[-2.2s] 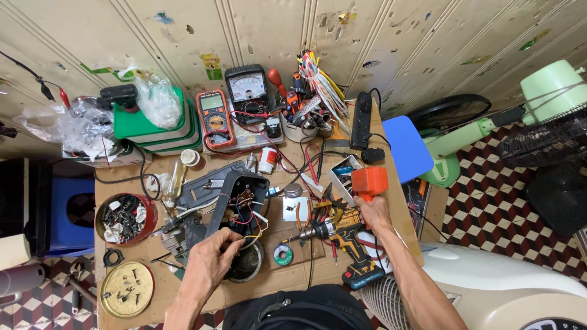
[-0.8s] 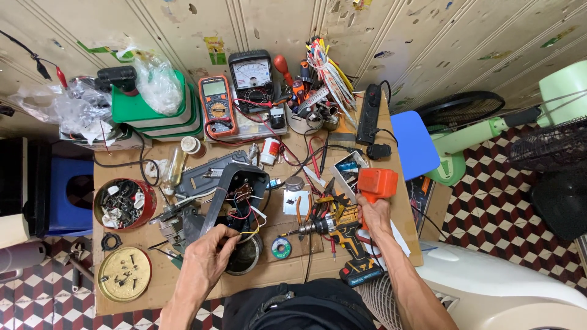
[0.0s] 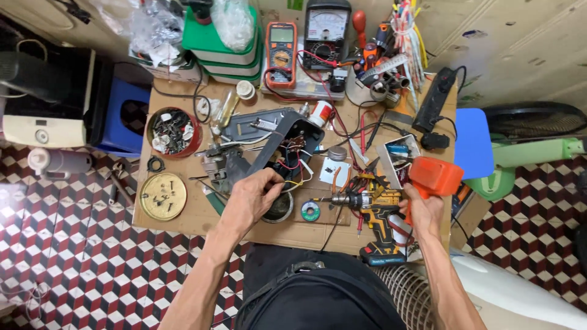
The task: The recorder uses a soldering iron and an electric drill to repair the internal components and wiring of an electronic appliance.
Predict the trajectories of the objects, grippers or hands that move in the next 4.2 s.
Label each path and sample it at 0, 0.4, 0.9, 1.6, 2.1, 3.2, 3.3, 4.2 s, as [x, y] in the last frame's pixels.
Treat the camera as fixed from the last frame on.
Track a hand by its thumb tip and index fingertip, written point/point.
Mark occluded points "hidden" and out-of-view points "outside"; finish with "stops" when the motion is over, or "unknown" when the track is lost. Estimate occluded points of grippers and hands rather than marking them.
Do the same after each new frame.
orange soldering gun: [434, 178] [419, 199] [409, 203] [410, 210] [398, 210] [399, 220] [400, 219] [383, 211]
dark grey appliance housing with wiring: [283, 151] [280, 155] [277, 157] [280, 156] [275, 156] [271, 168] stops
left hand: [279, 186]/[278, 180] [280, 188]/[278, 178] [280, 189]/[278, 176] [282, 187]/[279, 181] [276, 197]/[275, 190] [333, 198]/[320, 183] [334, 199]/[325, 191] [329, 199]/[330, 198]
right hand: [406, 186]/[408, 188] [391, 207]/[393, 204] [380, 213]/[383, 210] [382, 219]/[383, 215] [373, 221]/[372, 220] [373, 228]/[372, 226] [372, 227]/[373, 226] [360, 222]/[358, 220]

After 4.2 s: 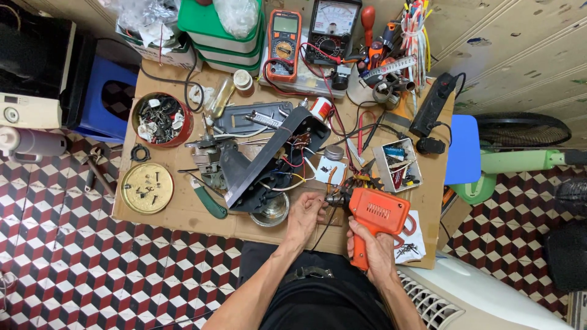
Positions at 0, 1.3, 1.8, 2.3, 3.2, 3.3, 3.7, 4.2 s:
orange soldering gun: [376, 214] [375, 218] [375, 217] [374, 217] [373, 219] [370, 220] [363, 217] [358, 217]
left hand: [322, 198]/[322, 198] [320, 198]/[319, 197] [319, 198]/[318, 197] [318, 196]/[317, 196] [267, 189]/[264, 176] [269, 187]/[267, 175] [276, 185]/[276, 174] [276, 183]/[276, 174]
right hand: [353, 223]/[350, 221] [353, 228]/[348, 225] [352, 229]/[347, 225] [351, 228]/[347, 226] [344, 232]/[340, 231] [340, 231]/[337, 231] [335, 230]/[333, 230] [330, 229]/[329, 228]

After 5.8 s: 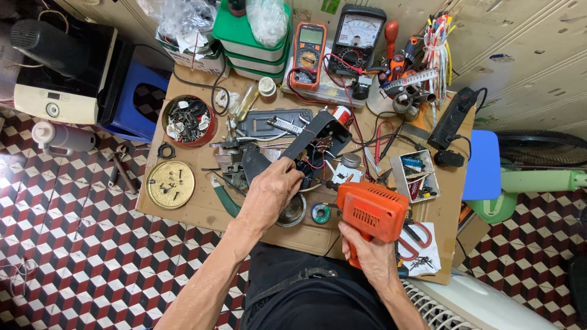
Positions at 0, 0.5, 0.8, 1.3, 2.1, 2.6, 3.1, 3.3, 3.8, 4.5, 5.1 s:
orange soldering gun: [371, 213] [371, 213] [372, 213] [370, 213] [369, 214] [370, 214] [379, 215] [378, 215] [378, 216] [430, 200] [432, 190]
right hand: [343, 225]/[344, 226] [343, 225]/[344, 227] [343, 225]/[344, 226] [342, 225]/[343, 227] [342, 226]/[342, 227] [342, 226]/[342, 227] [349, 226]/[345, 226] [347, 226]/[344, 225] [348, 227]/[345, 227] [419, 217]/[439, 213] [369, 189]/[367, 181]

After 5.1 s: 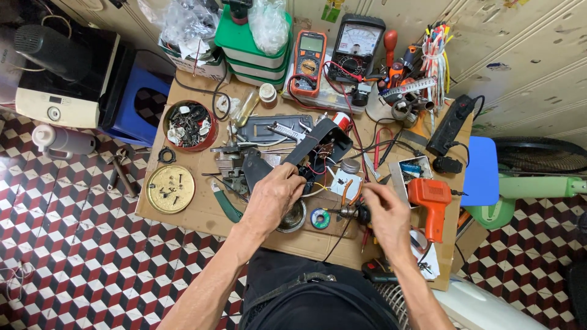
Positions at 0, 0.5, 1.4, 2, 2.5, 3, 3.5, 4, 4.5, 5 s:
dark grey appliance housing with wiring: [302, 158] [301, 157] [303, 157] [303, 155] [302, 156] [298, 158] [292, 165] [289, 169] stops
right hand: [367, 194]/[365, 186] [323, 179]/[318, 190] [320, 188]/[317, 190] [317, 196]/[318, 190] [317, 197]/[318, 192] [319, 194]/[319, 192] [322, 196]/[322, 191] [323, 197]/[323, 193] [325, 196]/[327, 193] [310, 194]/[312, 183]

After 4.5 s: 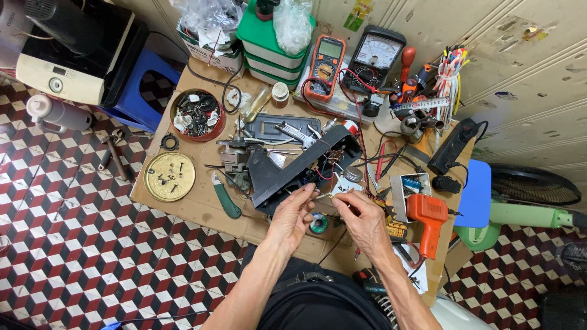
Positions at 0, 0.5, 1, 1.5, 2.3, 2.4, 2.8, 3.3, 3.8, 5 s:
dark grey appliance housing with wiring: [299, 171] [299, 171] [299, 171] [299, 171] [315, 178] [314, 175] [314, 179] [315, 179] [316, 181] [302, 180]
green utility knife: [225, 199] [225, 199] [225, 199] [225, 199] [225, 199] [225, 199] [225, 199] hidden hidden [212, 189]
left hand: [309, 188]/[310, 188] [304, 188]/[309, 189] [302, 186]/[305, 188] [300, 186]/[304, 187] [298, 196]/[308, 182] [292, 197]/[305, 183] [301, 198]/[305, 191] [306, 197]/[305, 192] [305, 199]/[304, 194] [236, 205]/[232, 219]
right hand: [336, 204]/[337, 201] [324, 201]/[327, 190] [309, 195]/[311, 194] [314, 199]/[317, 191] [307, 199]/[309, 194] [308, 197]/[309, 193] [310, 203]/[311, 198] [316, 200]/[313, 197] [319, 202]/[318, 199] [212, 210]/[223, 188]

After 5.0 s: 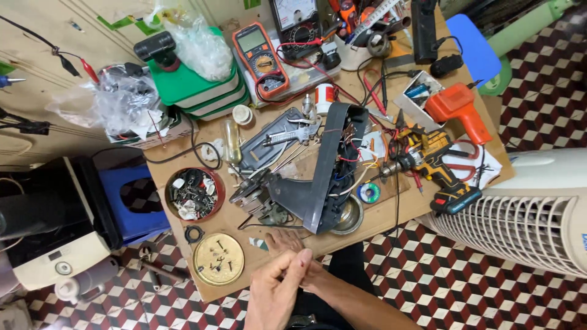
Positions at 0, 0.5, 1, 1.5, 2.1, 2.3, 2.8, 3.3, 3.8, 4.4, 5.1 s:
green utility knife: [262, 244] [426, 246] [433, 209] [407, 200] [395, 203] [394, 204] [393, 207] [392, 206] [399, 210] [391, 215] [389, 214]
left hand: [305, 256]/[310, 268] [357, 207]/[357, 199] [351, 189]/[352, 188] [350, 194]/[354, 189] [350, 195]/[356, 192] [350, 195]/[357, 191] [351, 196]/[356, 191] [352, 194]/[354, 190] [347, 193]/[352, 190] stops
right hand: [275, 262]/[270, 237] [418, 261]/[410, 236] [409, 191]/[389, 182] [387, 196]/[371, 184] [379, 199]/[372, 191] [378, 200]/[372, 192] [378, 200]/[372, 193] [377, 198]/[371, 190] [383, 201]/[373, 180] [376, 205]/[366, 194] [375, 205]/[363, 194]

